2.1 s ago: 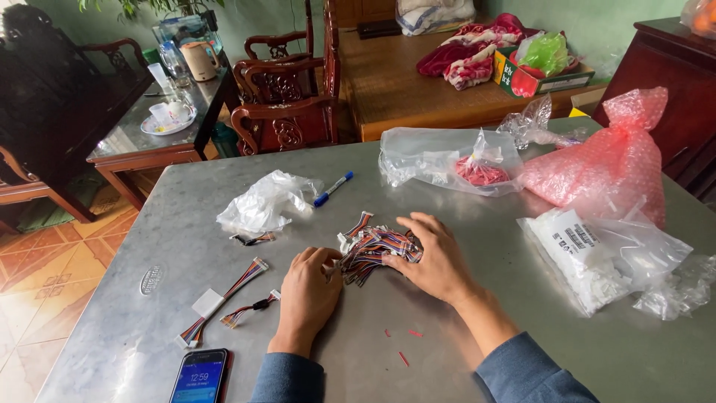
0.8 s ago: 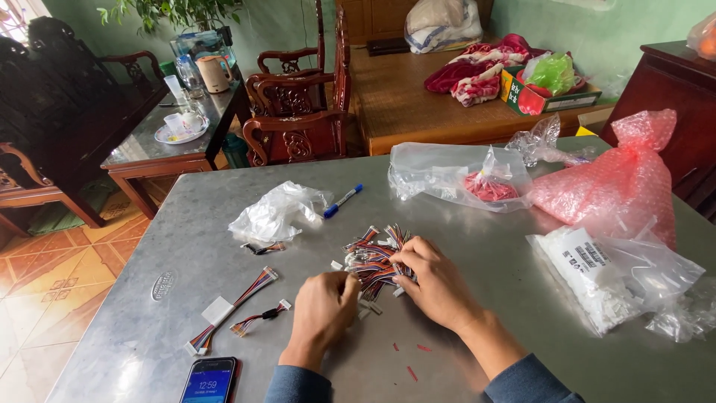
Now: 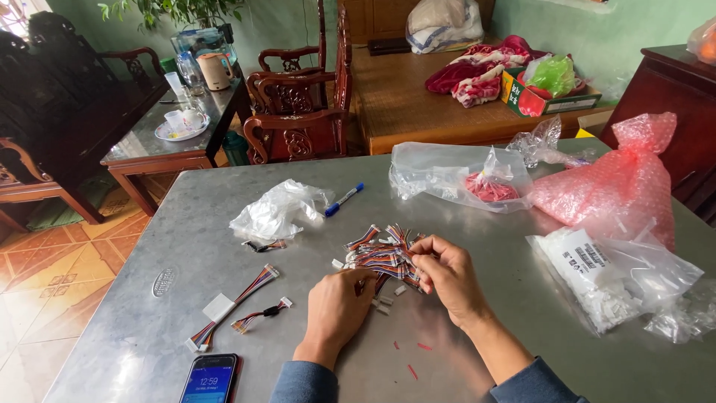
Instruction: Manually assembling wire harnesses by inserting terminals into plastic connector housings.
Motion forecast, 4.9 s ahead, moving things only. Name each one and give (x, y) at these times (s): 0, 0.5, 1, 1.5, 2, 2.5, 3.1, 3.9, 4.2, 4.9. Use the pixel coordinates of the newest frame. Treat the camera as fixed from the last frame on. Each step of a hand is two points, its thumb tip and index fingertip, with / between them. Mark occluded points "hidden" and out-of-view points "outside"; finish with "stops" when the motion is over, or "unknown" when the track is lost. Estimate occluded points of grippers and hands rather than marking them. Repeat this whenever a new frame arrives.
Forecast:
multicolored wire harness: (396, 253) (396, 256) (402, 256) (408, 251) (410, 253) (426, 249) (415, 251) (411, 258) stops
left hand: (371, 281)/(376, 278) (391, 270)/(393, 275) (391, 284)/(395, 296) (393, 272)/(398, 285) (391, 268)/(396, 283) (405, 295)/(403, 279) (392, 273)/(389, 276) (382, 263)/(387, 250) (388, 266)/(393, 255) (389, 263)/(393, 261)
right hand: (417, 258)/(412, 260) (393, 267)/(391, 269) (394, 269)/(394, 272) (399, 260)/(399, 262) (403, 258)/(404, 262) (416, 244)/(415, 250) (412, 260)/(416, 261) (395, 272)/(402, 274) (394, 273)/(399, 273) (396, 271)/(395, 270)

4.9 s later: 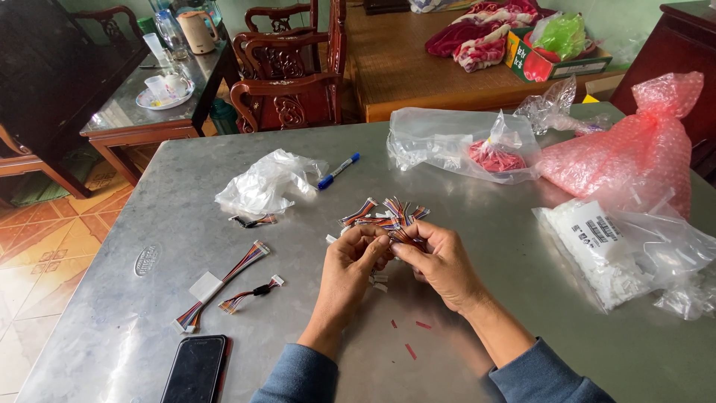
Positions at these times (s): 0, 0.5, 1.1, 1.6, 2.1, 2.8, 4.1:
right hand: (393, 246)/(393, 246) (399, 248)/(405, 246) (394, 250)/(403, 249) (395, 249)/(400, 245) (403, 249)/(409, 246) stops

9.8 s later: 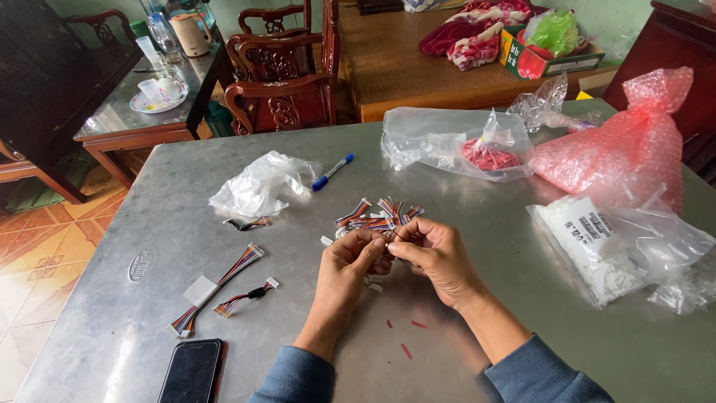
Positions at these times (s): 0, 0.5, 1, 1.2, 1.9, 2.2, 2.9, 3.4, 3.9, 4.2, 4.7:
multicolored wire harness: (403, 238) (402, 237) (398, 241) (399, 240) (397, 242) (396, 242) (460, 223) (481, 249) stops
small white connector housing: (387, 244) (383, 243) (385, 245) (385, 246) (384, 246) (384, 246) (439, 222) (455, 228) stops
multicolored wire harness: hidden hidden hidden hidden hidden hidden hidden hidden hidden (385, 236) (405, 231)
left hand: (381, 241)/(388, 238) (381, 248)/(386, 233) (382, 248)/(387, 235) (382, 248)/(388, 236) (381, 248)/(387, 236) (380, 249)/(387, 236) (336, 230)/(340, 232) (330, 234)/(336, 253) (344, 247)/(345, 237) (351, 241)/(351, 238) (356, 239)/(356, 238)
right hand: (391, 248)/(396, 246) (396, 248)/(404, 248) (395, 251)/(402, 251) (394, 251)/(400, 249) (397, 250)/(403, 251) (397, 252)/(400, 253) (448, 229)/(451, 220) (393, 246)/(397, 247) (386, 257)/(383, 244) (393, 255)/(386, 241) (415, 238)/(417, 245)

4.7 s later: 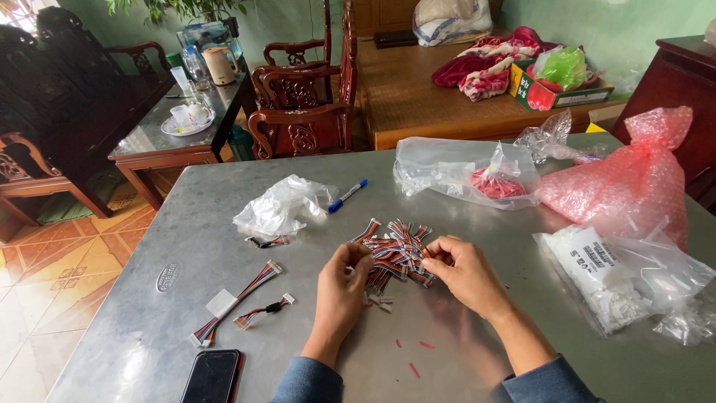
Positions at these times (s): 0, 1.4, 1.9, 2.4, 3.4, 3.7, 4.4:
left hand: (369, 260)/(369, 259) (411, 294)/(405, 298) (382, 259)/(388, 255) (390, 266)/(394, 255) (388, 266)/(393, 255) (392, 263)/(395, 258) (394, 272)/(397, 253)
right hand: (425, 261)/(427, 268) (415, 252)/(420, 256) (408, 265)/(416, 266) (402, 263)/(406, 261) (400, 267)/(403, 265) (397, 267)/(403, 264) (405, 271)/(411, 266)

